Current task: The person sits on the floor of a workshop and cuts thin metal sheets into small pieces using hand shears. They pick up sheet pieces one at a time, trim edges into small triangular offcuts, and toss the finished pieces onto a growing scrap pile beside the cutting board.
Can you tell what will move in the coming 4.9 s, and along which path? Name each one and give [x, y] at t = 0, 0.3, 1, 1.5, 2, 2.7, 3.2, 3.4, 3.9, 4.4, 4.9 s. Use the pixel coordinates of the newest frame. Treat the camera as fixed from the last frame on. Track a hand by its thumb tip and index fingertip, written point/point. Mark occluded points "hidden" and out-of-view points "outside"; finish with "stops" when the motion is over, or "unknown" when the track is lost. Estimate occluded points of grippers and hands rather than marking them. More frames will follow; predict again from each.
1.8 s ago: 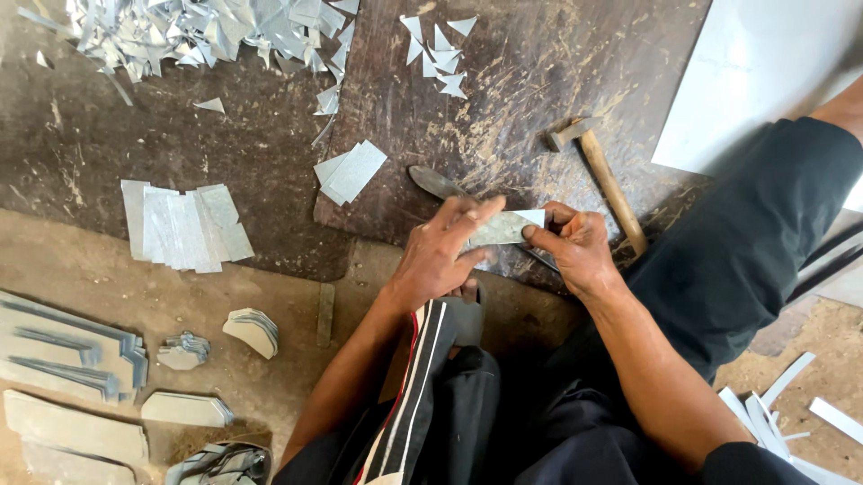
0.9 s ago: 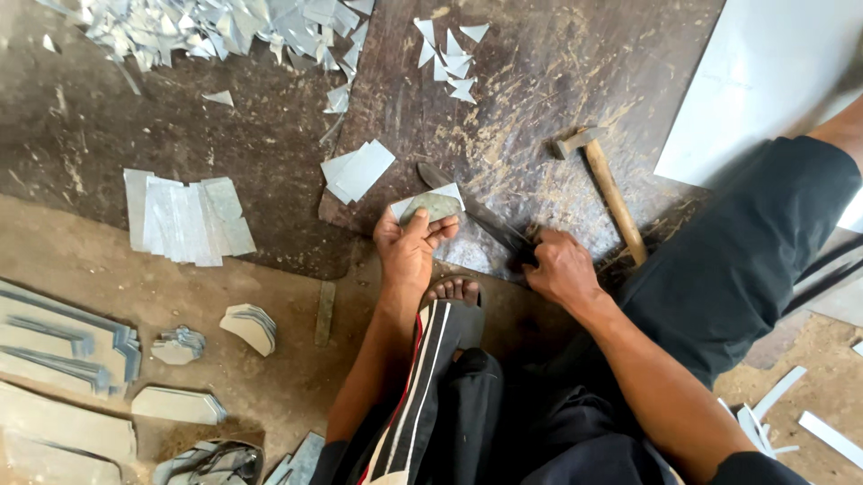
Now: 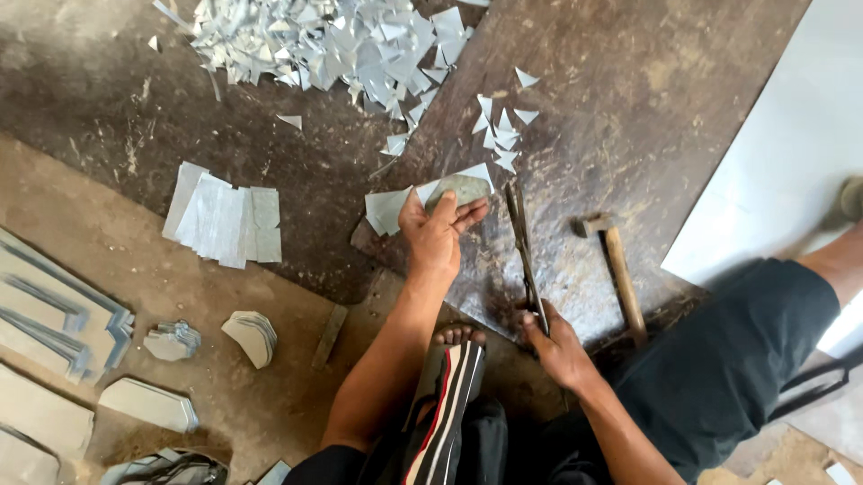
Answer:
dark metal hand shears: [523, 256] [512, 252] [506, 248] [507, 255] [506, 261] [498, 258] [487, 265] [481, 254] [479, 258] [471, 246] [497, 258]
grey-green curved metal template: [460, 190] [470, 196] [465, 196] [467, 200] [461, 206] [449, 196] [441, 203] [441, 202] [444, 216] [438, 213] [470, 184]
small silver sheet metal piece: [471, 175] [481, 182] [474, 180] [476, 183] [468, 189] [428, 184] [428, 179] [427, 177] [429, 192] [421, 188] [445, 162]
left hand: [451, 191]/[451, 183] [462, 198]/[461, 187] [455, 197]/[455, 190] [459, 197]/[457, 189] [452, 207]/[450, 201] [440, 195]/[442, 189] [434, 198]/[436, 192] [437, 197]/[440, 189] [438, 210]/[441, 206] [431, 206]/[434, 201] [460, 179]/[462, 174]
right hand: [523, 311]/[519, 305] [512, 306]/[505, 297] [501, 293]/[498, 273] [495, 286]/[499, 278] [498, 288]/[499, 286] [494, 288]/[491, 286] [491, 297]/[491, 298] [488, 292]/[492, 301] [483, 292]/[485, 299] [480, 286]/[478, 283] [513, 285]/[537, 249]

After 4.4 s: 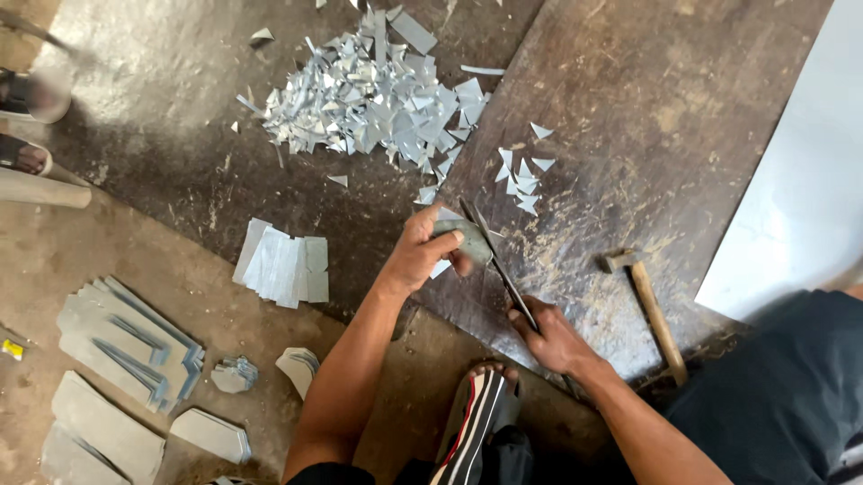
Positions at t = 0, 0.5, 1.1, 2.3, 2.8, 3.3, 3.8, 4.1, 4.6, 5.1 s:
dark metal hand shears: [502, 273] [526, 280] hidden hidden hidden [632, 365] stops
grey-green curved metal template: [467, 240] [493, 208] [629, 183] [651, 219] [701, 231] [657, 282] [611, 306] [641, 305] [637, 306] [624, 316]
small silver sheet metal piece: [450, 217] [468, 189] [588, 148] [688, 166] [741, 202] [687, 269] [637, 304] [683, 302] [678, 307] [651, 312]
left hand: [459, 233]/[463, 229] [483, 204]/[485, 199] [626, 182]/[629, 166] [655, 199]/[643, 217] [726, 240]/[719, 225] [655, 286]/[677, 248] [612, 316]/[629, 272] [619, 331]/[636, 294] [612, 325]/[625, 295] [627, 319]/[634, 287]
right hand: [513, 315]/[512, 313] [547, 314]/[571, 276] [677, 217]/[711, 174] [703, 213]/[715, 162] [736, 220]/[724, 209] [683, 284]/[673, 279] [614, 309]/[613, 314] [655, 306]/[649, 307] [651, 312]/[648, 310] [627, 321]/[624, 316]

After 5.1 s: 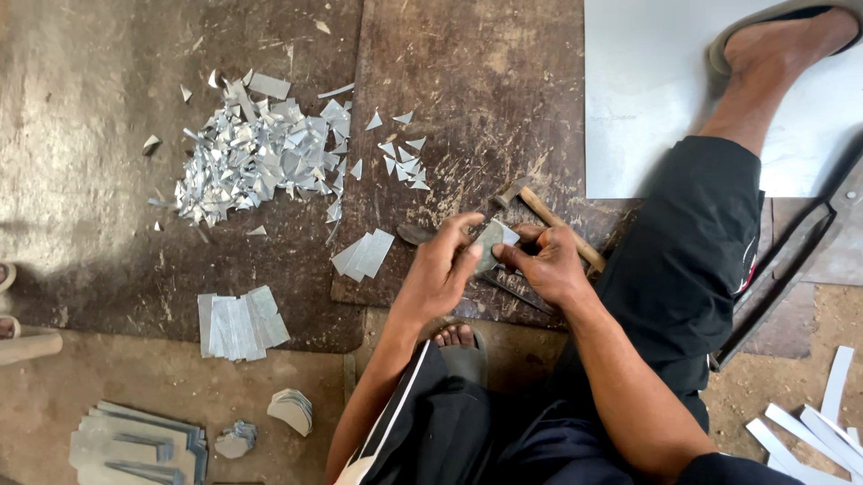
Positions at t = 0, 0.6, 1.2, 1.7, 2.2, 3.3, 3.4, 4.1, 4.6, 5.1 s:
dark metal hand shears: [499, 282] [499, 282] [468, 265] [465, 251] [454, 246] [453, 243] [451, 242] [441, 244] stops
grey-green curved metal template: [488, 247] [488, 254] [405, 253] [381, 241] [386, 212] [396, 212] [396, 211] [405, 229] [398, 233] [403, 238]
small silver sheet metal piece: [506, 233] [501, 244] [405, 234] [383, 226] [389, 196] [395, 198] hidden hidden hidden hidden
left hand: [478, 246]/[480, 220] [478, 250]/[483, 229] [397, 248]/[403, 242] [375, 241]/[377, 235] [379, 210]/[381, 207] [389, 212]/[389, 202] [390, 211]/[389, 200] [400, 225]/[399, 215] [392, 231]/[395, 220] [399, 241]/[402, 229]
right hand: [498, 249]/[498, 247] [497, 255]/[498, 265] [517, 295]/[520, 294] [502, 295]/[520, 311] [491, 292]/[486, 285] [472, 277]/[488, 288] [472, 275]/[487, 287] [467, 279]/[462, 274] [464, 282]/[470, 284] [468, 289]/[462, 284]

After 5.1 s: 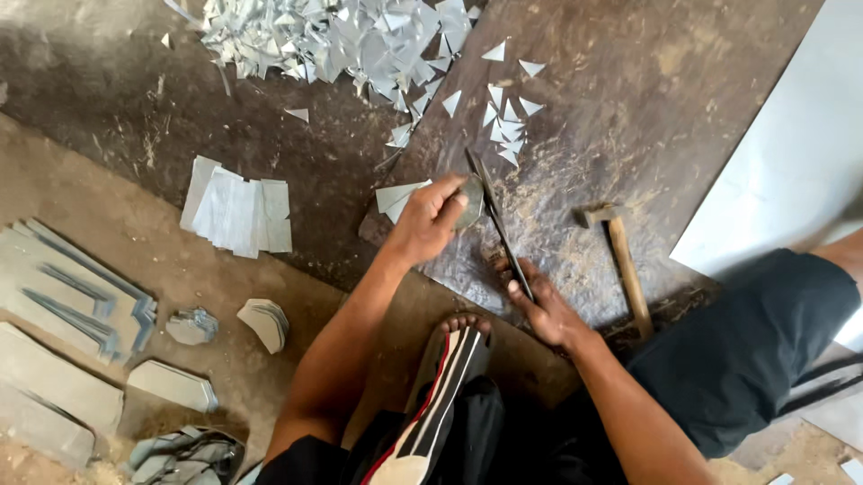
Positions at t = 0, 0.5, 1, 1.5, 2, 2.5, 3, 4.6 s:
dark metal hand shears: [499, 226] [490, 229] [481, 231] [453, 195] [471, 212] [484, 233] [499, 255] [499, 255]
grey-green curved metal template: [469, 202] [451, 199] [444, 210] [414, 170] [384, 179] [487, 232] [531, 276] [516, 274]
small silver sheet metal piece: hidden hidden hidden hidden hidden [469, 223] [357, 278] hidden
left hand: [465, 205]/[470, 190] [449, 193]/[455, 187] [440, 204]/[453, 194] [414, 171]/[427, 169] [380, 171]/[394, 166] [480, 236]/[479, 222] [354, 271]/[349, 266] [426, 222]/[417, 211]
right hand: [509, 287]/[500, 275] [501, 279]/[502, 281] [499, 287]/[495, 278] [481, 257]/[477, 244] [501, 272]/[520, 272] [488, 246]/[498, 242] [541, 282]/[546, 276] [521, 273]/[525, 270]

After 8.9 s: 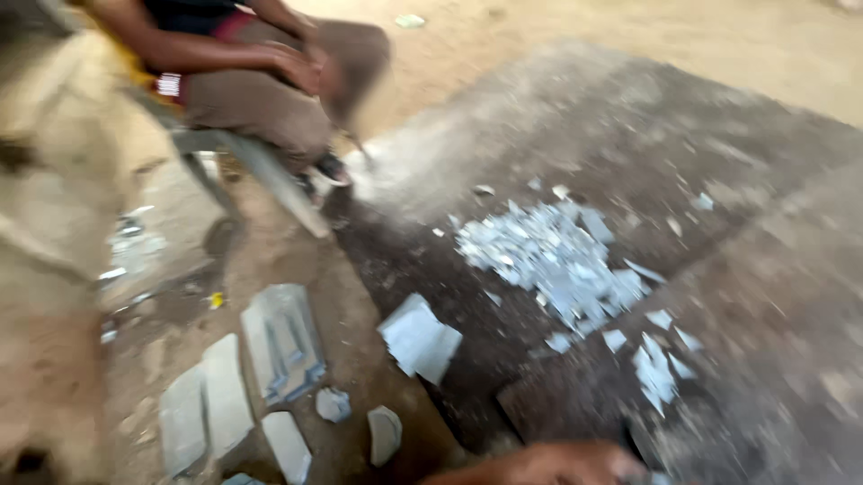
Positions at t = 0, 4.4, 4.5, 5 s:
grey-green curved metal template: hidden outside outside [627, 464]
small silver sheet metal piece: hidden [674, 468] [677, 471] [645, 462]
right hand: [660, 454]/[672, 427] [688, 464]/[694, 454] outside/[703, 483] outside

